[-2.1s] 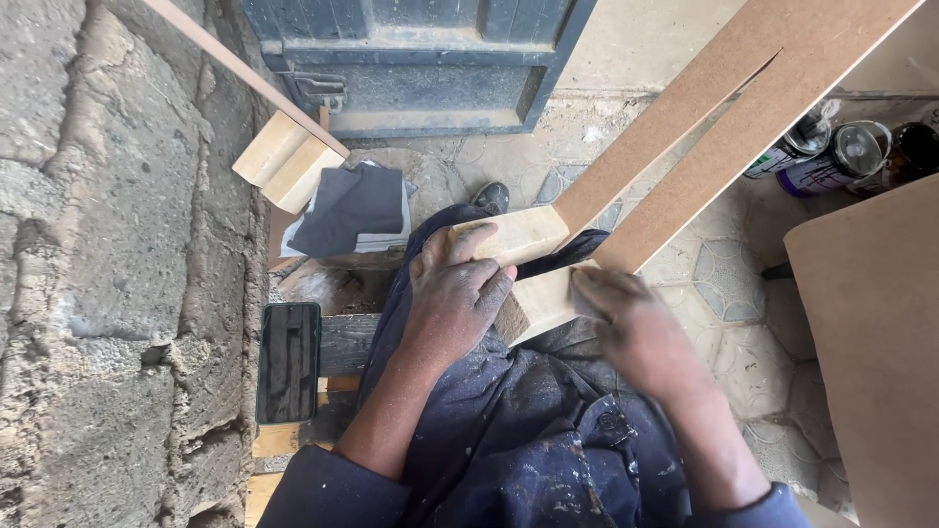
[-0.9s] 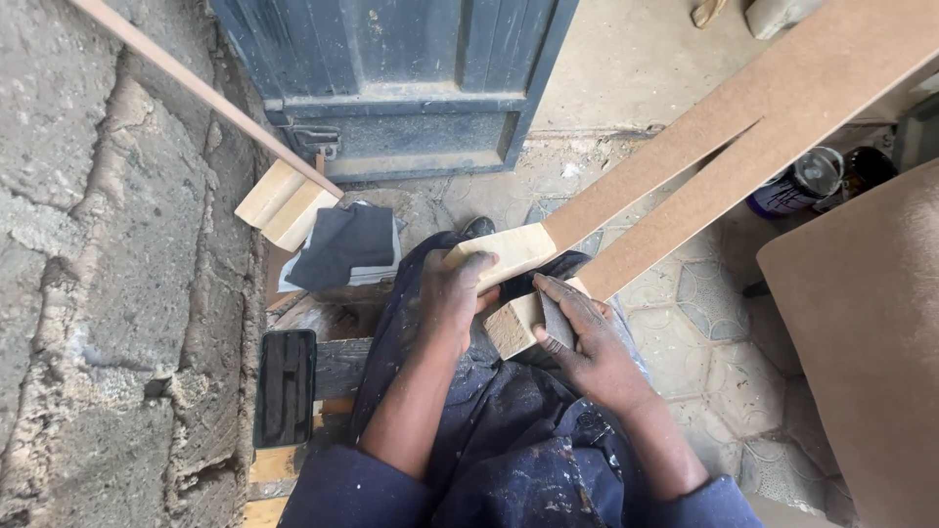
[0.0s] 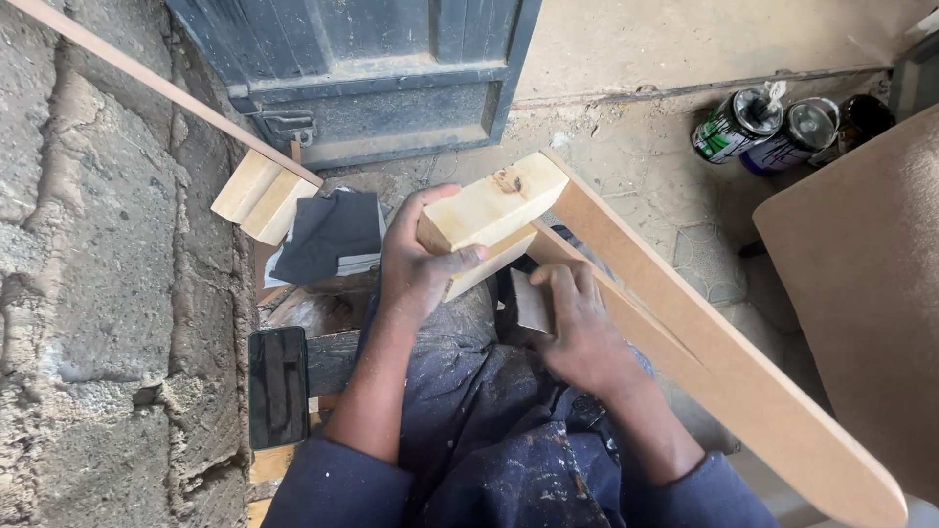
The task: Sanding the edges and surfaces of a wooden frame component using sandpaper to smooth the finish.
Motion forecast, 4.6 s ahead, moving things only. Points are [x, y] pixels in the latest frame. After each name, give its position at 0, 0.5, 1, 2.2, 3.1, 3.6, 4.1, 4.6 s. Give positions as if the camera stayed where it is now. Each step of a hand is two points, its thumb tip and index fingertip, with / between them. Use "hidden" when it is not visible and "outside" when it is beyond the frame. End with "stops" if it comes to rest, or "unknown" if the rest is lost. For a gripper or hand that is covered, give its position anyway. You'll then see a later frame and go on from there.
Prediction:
folded piece of gray sandpaper: [530, 302] [459, 283] [489, 258] [502, 266] [453, 266] [485, 250] [490, 254] [452, 273]
left hand: [487, 248]/[455, 186] [484, 233]/[458, 202] [480, 230]/[459, 203] [475, 281]/[438, 249] [460, 282]/[415, 227] [464, 285]/[415, 227] [460, 284]/[413, 227] [456, 287]/[413, 229]
right hand: [532, 334]/[535, 279] [479, 320]/[456, 267] [505, 282]/[494, 247] [526, 274]/[501, 243] [510, 296]/[450, 257] [518, 268]/[475, 238] [530, 275]/[476, 235] [508, 299]/[445, 257]

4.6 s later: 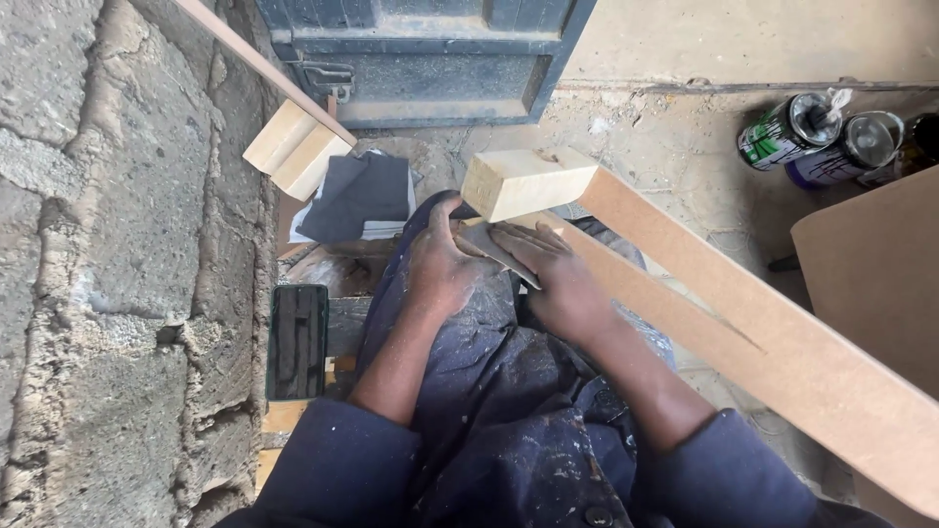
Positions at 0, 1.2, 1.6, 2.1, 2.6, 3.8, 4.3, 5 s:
forked wooden frame piece with two end blocks: [675, 252] [671, 245] [670, 246] [666, 248] [652, 254] [642, 252] stops
folded piece of gray sandpaper: [494, 251] [522, 234] [526, 235] [516, 234] [505, 245] [462, 241] [452, 244] [465, 258]
left hand: [496, 266]/[458, 202] [500, 266]/[473, 213] [497, 268]/[471, 219] [494, 266]/[464, 217] [492, 270]/[458, 217] [467, 263]/[456, 231] [461, 260]/[454, 237] [471, 265]/[459, 234]
right hand: [548, 284]/[490, 234] [564, 264]/[519, 221] [559, 253]/[515, 217] [551, 251]/[513, 218] [541, 268]/[493, 222] [499, 259]/[455, 221] [488, 261]/[442, 214] [509, 284]/[450, 229]

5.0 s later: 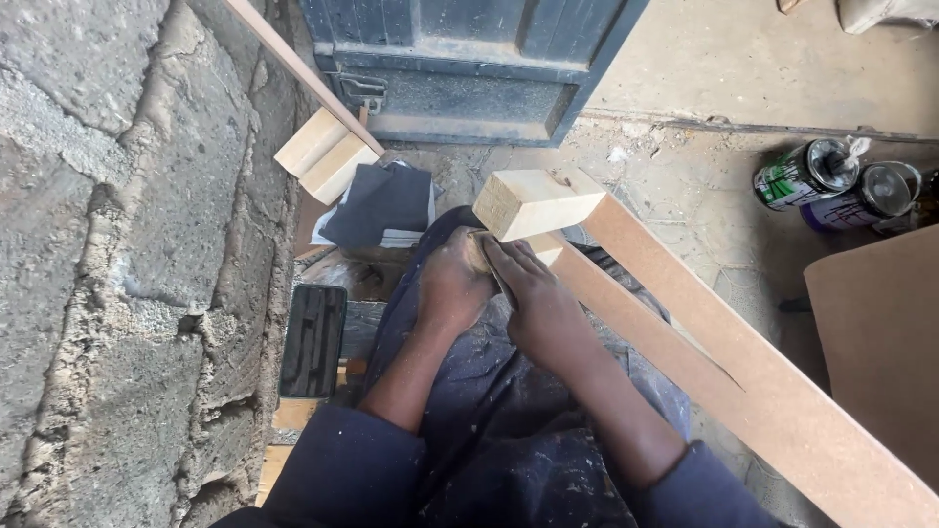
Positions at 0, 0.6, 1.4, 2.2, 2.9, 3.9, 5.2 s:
folded piece of gray sandpaper: [496, 268] [508, 249] [513, 243] [500, 266] [547, 274] [565, 298] [526, 260]
left hand: [499, 276]/[488, 245] [492, 273]/[477, 233] [500, 278]/[484, 241] [494, 277]/[484, 246] [507, 275]/[483, 237] [522, 274]/[491, 240] [518, 268]/[492, 238]
right hand: [536, 298]/[485, 239] [534, 274]/[497, 234] [542, 273]/[512, 259] [523, 302]/[506, 234] [544, 311]/[555, 247] [578, 300]/[562, 238] [532, 295]/[516, 233]

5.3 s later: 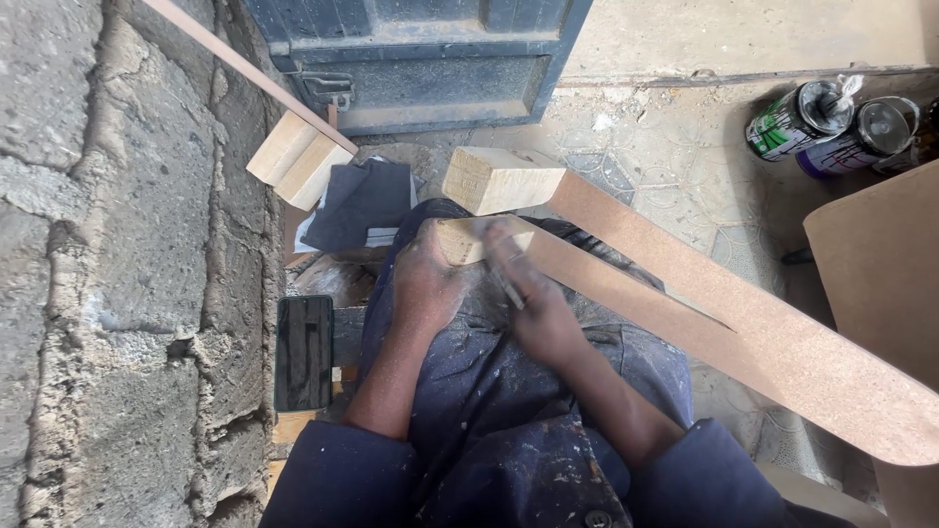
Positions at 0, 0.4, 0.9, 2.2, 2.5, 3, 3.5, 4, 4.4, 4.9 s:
forked wooden frame piece with two end blocks: [646, 245] [643, 249] [647, 251] [645, 250] [648, 249] [647, 248] [645, 247] [649, 247] [645, 247] [621, 239]
folded piece of gray sandpaper: [499, 268] [516, 252] [469, 266] [465, 247] [460, 252] [463, 252] [488, 241] [499, 244] [484, 236] [487, 233]
right hand: [502, 290]/[486, 229] [521, 283]/[511, 221] [479, 294]/[458, 243] [487, 272]/[454, 236] [489, 273]/[450, 245] [499, 276]/[450, 240] [521, 269]/[473, 235] [543, 277]/[483, 238] [523, 264]/[469, 221] [528, 261]/[472, 220]

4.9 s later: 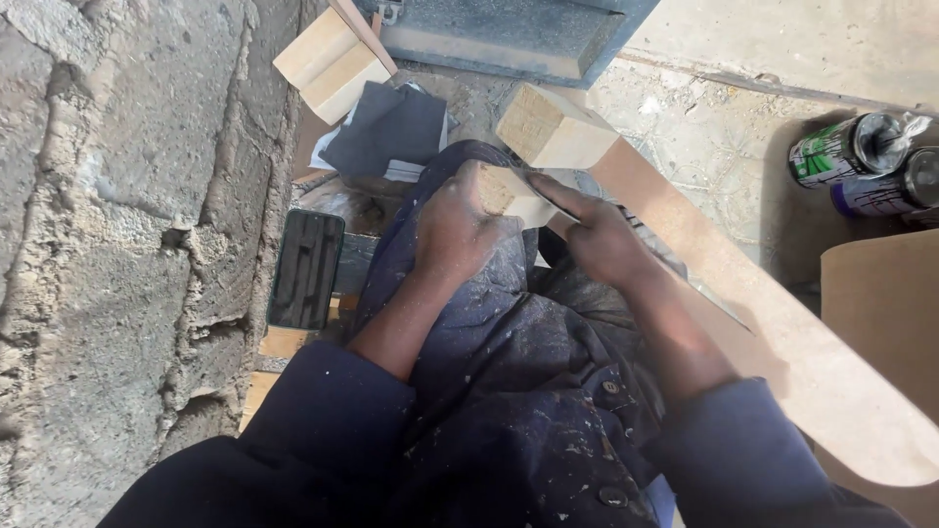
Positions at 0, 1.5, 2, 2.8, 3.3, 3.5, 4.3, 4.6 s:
folded piece of gray sandpaper: [540, 192] [544, 202] [549, 212] [548, 215] [514, 223] [546, 216] [529, 229] [517, 224]
left hand: [505, 223]/[485, 177] [512, 236]/[487, 180] [514, 237]/[492, 182] [515, 228]/[489, 178] [505, 226]/[488, 181] [512, 231]/[489, 181] [517, 238]/[493, 187] [525, 236]/[499, 183]
right hand: [577, 230]/[527, 175] [571, 234]/[528, 174] [579, 246]/[534, 185] [562, 269]/[550, 181] [520, 265]/[515, 179] [546, 255]/[552, 180] [541, 267]/[526, 199] [555, 262]/[516, 198]

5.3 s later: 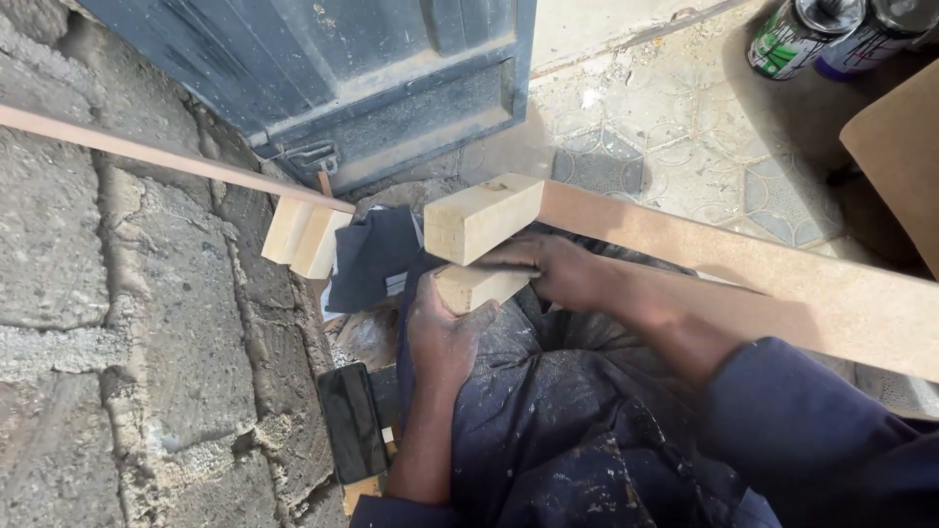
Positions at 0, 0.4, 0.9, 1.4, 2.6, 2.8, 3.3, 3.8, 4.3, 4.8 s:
forked wooden frame piece with two end blocks: [660, 238] [681, 251] [676, 242] [677, 244] [682, 241] [677, 238] [674, 239] [662, 230] [659, 237] [661, 239]
folded piece of gray sandpaper: [499, 264] [527, 258] [484, 271] [521, 259] [471, 273] [525, 259] [501, 276] [521, 261] [520, 269] [525, 261]
left hand: [493, 310]/[455, 273] [513, 305]/[466, 279] [515, 302]/[467, 294] [518, 297]/[472, 294] [510, 300]/[476, 289] [515, 299]/[472, 283] [517, 300]/[474, 276] [493, 299]/[451, 265] [494, 302]/[457, 267] [495, 303]/[463, 267]
right hand: [553, 281]/[480, 263] [557, 268]/[509, 251] [542, 292]/[486, 266] [553, 273]/[508, 250] [533, 297]/[463, 263] [554, 277]/[510, 248] [518, 299]/[491, 273] [537, 284]/[507, 258] [545, 287]/[502, 260] [547, 281]/[517, 263]

